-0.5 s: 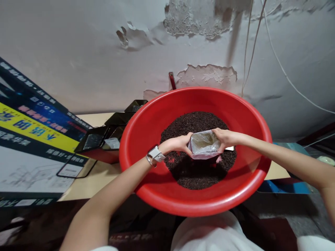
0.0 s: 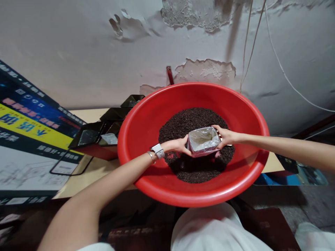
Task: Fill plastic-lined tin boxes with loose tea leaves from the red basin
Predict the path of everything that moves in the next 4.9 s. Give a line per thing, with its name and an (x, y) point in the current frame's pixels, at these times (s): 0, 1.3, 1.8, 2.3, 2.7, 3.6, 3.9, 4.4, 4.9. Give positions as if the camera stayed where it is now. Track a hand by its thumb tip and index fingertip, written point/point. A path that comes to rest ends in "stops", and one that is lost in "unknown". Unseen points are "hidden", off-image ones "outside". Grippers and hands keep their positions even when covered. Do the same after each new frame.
left hand: (194, 157)/(193, 135) (205, 137)/(201, 123) (201, 155)/(205, 130) (202, 145)/(201, 126) (188, 114)/(182, 110) (191, 116)/(189, 116) (189, 112)/(188, 114) (195, 118)/(193, 117) (197, 121)/(194, 118)
right hand: (217, 151)/(210, 129) (207, 140)/(201, 143) unknown

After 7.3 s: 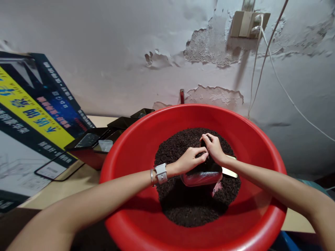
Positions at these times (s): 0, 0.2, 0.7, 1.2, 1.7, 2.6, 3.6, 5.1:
left hand: (207, 155)/(205, 160) (207, 155)/(204, 161) (208, 155)/(204, 161) (208, 155)/(204, 162) (208, 155)/(205, 161) (209, 158)/(208, 160) (211, 159)/(211, 158) (209, 159)/(202, 169)

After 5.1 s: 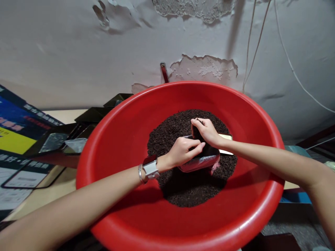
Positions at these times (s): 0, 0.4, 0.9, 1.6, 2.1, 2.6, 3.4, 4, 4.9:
left hand: (204, 144)/(198, 155) (197, 134)/(192, 144) (181, 131)/(183, 133) (186, 135)/(185, 139) (186, 135)/(186, 139) unknown
right hand: (191, 120)/(193, 131) (193, 120)/(195, 131) (193, 128)/(196, 138) (195, 131)/(192, 139) (192, 130)/(190, 137) (193, 121)/(189, 132) (212, 107)/(207, 114) (188, 124)/(198, 116) (205, 100)/(204, 105)

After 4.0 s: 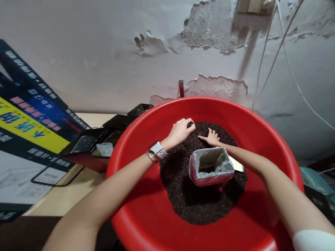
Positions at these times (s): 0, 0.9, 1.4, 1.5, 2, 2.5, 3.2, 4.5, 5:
handful of dark tea leaves: hidden (219, 131) (219, 137) stops
left hand: (194, 126)/(194, 126) (211, 127)/(213, 130) (217, 144)/(218, 147) (217, 144)/(217, 147) (216, 145)/(218, 148) (217, 145)/(218, 149) (217, 145)/(218, 149) (217, 141)/(215, 155) (219, 143)/(216, 155)
right hand: (199, 136)/(209, 129) (221, 118)/(220, 121) (221, 125)/(218, 128) (220, 125)/(217, 129) (219, 126)/(217, 130) stops

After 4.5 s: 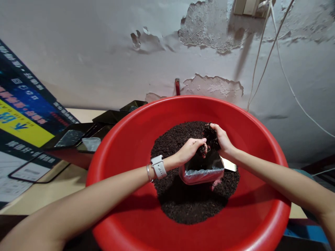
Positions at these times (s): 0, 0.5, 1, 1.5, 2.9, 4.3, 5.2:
left hand: (208, 139)/(206, 153) (210, 140)/(207, 153) (210, 142)/(207, 154) (209, 142)/(208, 158) (198, 145)/(194, 151) stops
right hand: (211, 124)/(209, 129) (211, 124)/(210, 129) (211, 124)/(210, 130) (210, 125)/(209, 129) (207, 128)/(206, 130) (208, 129)/(209, 134) (207, 130)/(204, 135)

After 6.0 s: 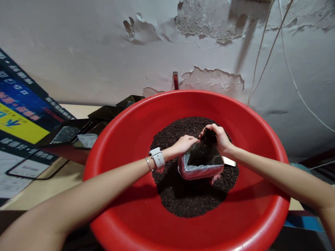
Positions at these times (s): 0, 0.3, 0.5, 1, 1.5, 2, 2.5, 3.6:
right hand: (207, 126)/(203, 132) (207, 126)/(202, 132) (207, 127)/(201, 131) (206, 130)/(201, 133) (205, 125)/(199, 136) (193, 153)/(197, 157) (190, 122)/(186, 123) (203, 124)/(204, 123)

